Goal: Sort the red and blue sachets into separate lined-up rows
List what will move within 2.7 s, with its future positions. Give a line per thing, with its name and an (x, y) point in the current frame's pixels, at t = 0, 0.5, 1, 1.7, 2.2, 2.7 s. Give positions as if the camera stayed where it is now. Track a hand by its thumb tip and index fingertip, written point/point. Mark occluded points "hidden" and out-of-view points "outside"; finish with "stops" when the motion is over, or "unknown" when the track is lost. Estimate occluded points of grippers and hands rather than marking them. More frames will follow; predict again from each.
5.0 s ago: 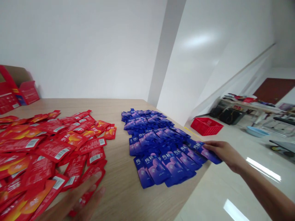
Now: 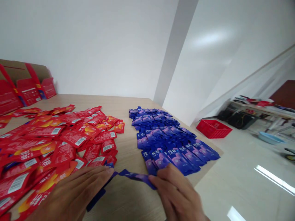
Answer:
bunch of blue sachets: hidden hidden (113, 190) outside stops
blue sachet: (138, 178) (200, 153) (196, 156) (196, 156) hidden hidden
blue sachet: hidden hidden hidden (119, 195) (194, 155) (191, 158)
right hand: (163, 186)/(151, 180) (215, 163)/(205, 160) (208, 165)/(197, 155) (125, 204)/(125, 213) (210, 164)/(201, 160) (201, 170)/(190, 157)

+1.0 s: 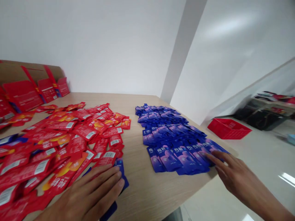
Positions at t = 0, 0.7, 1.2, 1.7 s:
bunch of blue sachets: (118, 181) (114, 210) stops
blue sachet: hidden (124, 186) (201, 154) (198, 157)
left hand: (99, 199)/(123, 190) (101, 208)/(125, 199) unknown
right hand: (217, 165)/(206, 154) (128, 194)/(129, 202) (220, 164)/(209, 159) (209, 169)/(197, 155)

